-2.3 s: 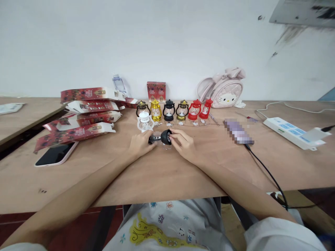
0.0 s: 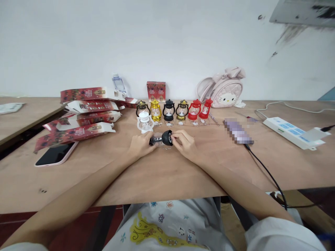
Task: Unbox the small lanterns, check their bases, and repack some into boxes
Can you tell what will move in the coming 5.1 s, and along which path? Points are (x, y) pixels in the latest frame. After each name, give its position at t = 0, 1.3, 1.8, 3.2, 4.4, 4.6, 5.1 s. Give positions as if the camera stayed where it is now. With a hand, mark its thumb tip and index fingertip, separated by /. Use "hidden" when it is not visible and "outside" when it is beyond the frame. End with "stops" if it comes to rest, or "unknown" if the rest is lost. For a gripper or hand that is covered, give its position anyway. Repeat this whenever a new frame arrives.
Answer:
left hand: (156, 142)/(152, 139) (156, 142)/(152, 138) (156, 142)/(152, 137) (153, 130)/(151, 135) stops
right hand: (174, 138)/(171, 139) (173, 139)/(170, 139) (173, 139)/(171, 140) (165, 152)/(169, 147) stops

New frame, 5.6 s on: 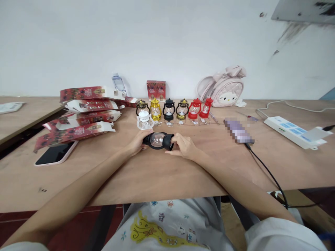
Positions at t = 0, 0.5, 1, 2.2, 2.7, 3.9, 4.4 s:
small black lantern: (158, 141) (157, 141) (156, 140) (156, 139) (156, 139) (159, 135) (164, 137)
left hand: (155, 131)/(152, 137) (154, 131)/(150, 136) (154, 130)/(149, 136) (153, 129)/(149, 136) (153, 129)/(150, 135) (153, 130)/(153, 131) (158, 137)/(157, 135)
right hand: (165, 153)/(171, 144) (171, 145)/(169, 147) (170, 144)/(169, 146) (170, 144)/(167, 143) (170, 144)/(167, 142) (170, 134)/(173, 137) (172, 137)/(172, 136)

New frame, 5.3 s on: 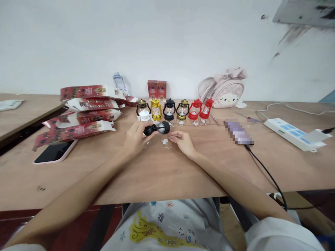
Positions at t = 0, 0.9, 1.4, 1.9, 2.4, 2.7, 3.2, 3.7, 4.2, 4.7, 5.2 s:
small black lantern: (158, 129) (157, 128) (156, 126) (156, 126) (160, 128) (163, 132) (171, 124) (167, 126) stops
left hand: (156, 131)/(152, 125) (156, 132)/(154, 126) (156, 130)/(153, 125) (156, 130)/(153, 125) (159, 135)/(158, 129) (162, 139)/(163, 131) (165, 145)/(166, 143) (169, 159)/(174, 154) (167, 152)/(169, 151) (168, 156)/(172, 156) (168, 157)/(172, 156)
right hand: (170, 137)/(170, 136) (172, 139)/(169, 134) (171, 137)/(164, 134) (164, 141)/(159, 142) (172, 137)/(166, 127) (164, 138)/(163, 126) (167, 131)/(173, 125) (167, 133)/(168, 124) (169, 133)/(169, 126) (179, 108)/(175, 98) (161, 94)/(160, 82)

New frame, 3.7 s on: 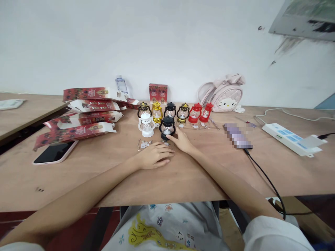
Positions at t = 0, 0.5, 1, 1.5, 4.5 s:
red printed lantern box: (163, 93) (163, 93) (163, 93) (160, 93) (204, 125)
left hand: (169, 161)/(174, 157) (167, 155)/(169, 153) (168, 158)/(172, 159) (168, 159)/(172, 159) (77, 185)/(82, 161)
right hand: (167, 135)/(168, 127) (169, 135)/(169, 129) (179, 111)/(176, 102) (162, 97)/(161, 85) (215, 127)/(208, 125)

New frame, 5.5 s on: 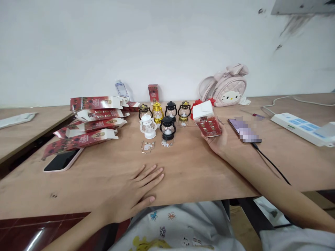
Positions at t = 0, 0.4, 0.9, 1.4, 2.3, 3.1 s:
red printed lantern box: (207, 121) (206, 122) (192, 131) (173, 135) (160, 130) (160, 136)
left hand: (153, 198)/(165, 176) (99, 221)/(107, 199) (97, 217)/(109, 211) (166, 140)/(154, 126) (144, 129)/(149, 133) (147, 131)/(151, 133)
right hand: (218, 122)/(211, 121) (218, 123)/(209, 122) (207, 126)/(201, 126) (189, 133)/(189, 127) (190, 131)/(185, 128) (188, 145)/(182, 153)

